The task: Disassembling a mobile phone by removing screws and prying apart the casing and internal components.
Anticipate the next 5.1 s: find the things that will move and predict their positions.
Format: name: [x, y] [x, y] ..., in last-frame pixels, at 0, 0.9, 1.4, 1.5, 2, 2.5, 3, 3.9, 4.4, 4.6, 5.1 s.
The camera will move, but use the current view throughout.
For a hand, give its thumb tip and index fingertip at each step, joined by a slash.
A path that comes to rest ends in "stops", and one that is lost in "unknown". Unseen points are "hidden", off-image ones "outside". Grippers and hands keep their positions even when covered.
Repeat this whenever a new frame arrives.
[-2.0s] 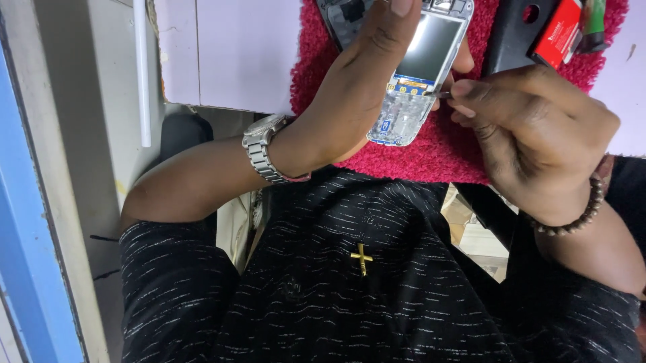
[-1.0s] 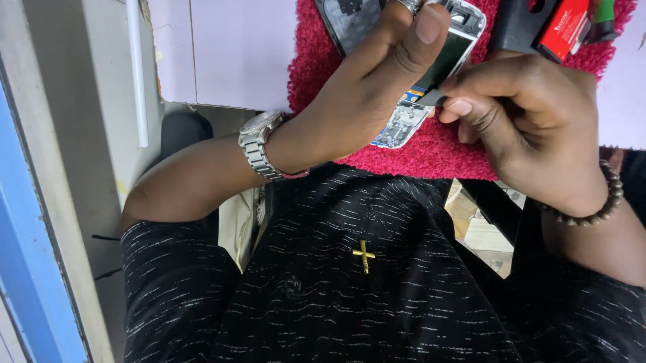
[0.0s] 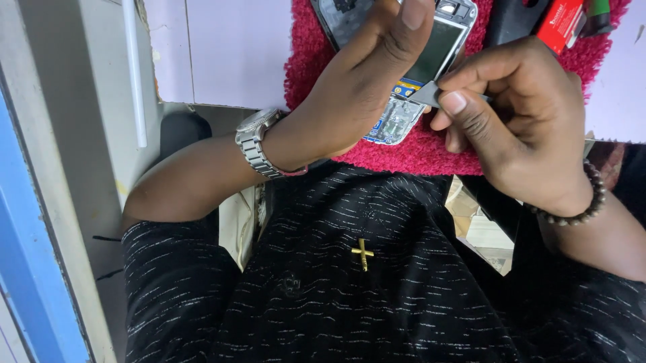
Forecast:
opened white mobile phone: [421, 71] [420, 59] [421, 66] [422, 67] [418, 86] [416, 79] [416, 76] [417, 76] [408, 62] [405, 54] [406, 49]
flat metal pry blade: [429, 95] [494, 48] [469, 88] [465, 95] [446, 124] [427, 119] [426, 117] [422, 116] [445, 93] [455, 83] [486, 52]
left hand: [420, 15]/outside [425, 85]/[445, 22] [415, 93]/[447, 22] [418, 94]/[447, 25] [413, 118]/[446, 26] [413, 112]/[438, 15] [414, 108]/[440, 23] [415, 109]/[440, 24] [415, 93]/[432, 19] [416, 81]/[428, 19] [411, 76]/[422, 15]
right hand: [447, 94]/[457, 87] [520, 49]/[549, 31] [578, 22]/[563, 17] [580, 44]/[555, 61] [454, 124]/[453, 114] [430, 120]/[442, 112] [430, 124]/[440, 114] [429, 125]/[438, 115] [470, 83]/[466, 88] [478, 44]/[489, 29] [415, 83]/[430, 80]

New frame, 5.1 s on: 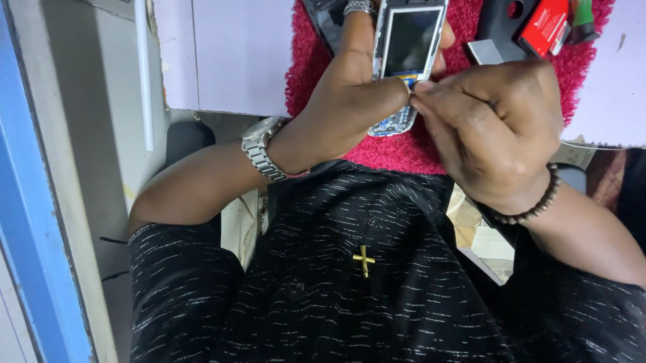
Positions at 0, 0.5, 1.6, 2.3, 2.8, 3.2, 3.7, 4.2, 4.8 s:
opened white mobile phone: [406, 61] [390, 74] [373, 81] [373, 80] [379, 83] [390, 79] [387, 91] [380, 96] [375, 92]
keypad dome membrane sheet: [397, 120] [381, 121] [376, 127] [377, 128] [373, 127] [372, 127] [373, 134] [372, 138] [374, 144]
left hand: [411, 87]/[421, 31] [342, 12]/[419, 41] [335, 12]/[416, 65] outside/[408, 72] [335, 22]/[413, 44] [359, 25]/outside [358, 74]/[413, 60] [336, 94]/[421, 57] [345, 31]/[393, 70]
right hand: [414, 94]/[428, 91] [398, 107]/[417, 99] [395, 124]/[409, 112] [393, 128]/[405, 121] [379, 124]/[402, 114] [381, 118]/[418, 132] [379, 130]/[392, 119] [383, 141]/[385, 128] [390, 139]/[385, 141]

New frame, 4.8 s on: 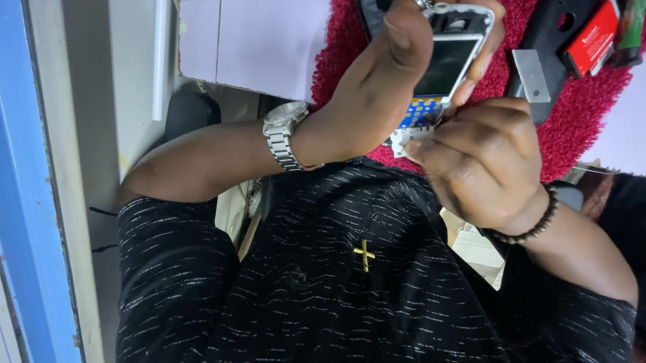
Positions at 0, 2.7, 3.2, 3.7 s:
opened white mobile phone: [438, 85] [507, 54] [504, 46] [517, 36]
left hand: [427, 11]/[456, 64] [466, 118]/[509, 46] [462, 117]/[487, 68] [479, 102]/[511, 40]

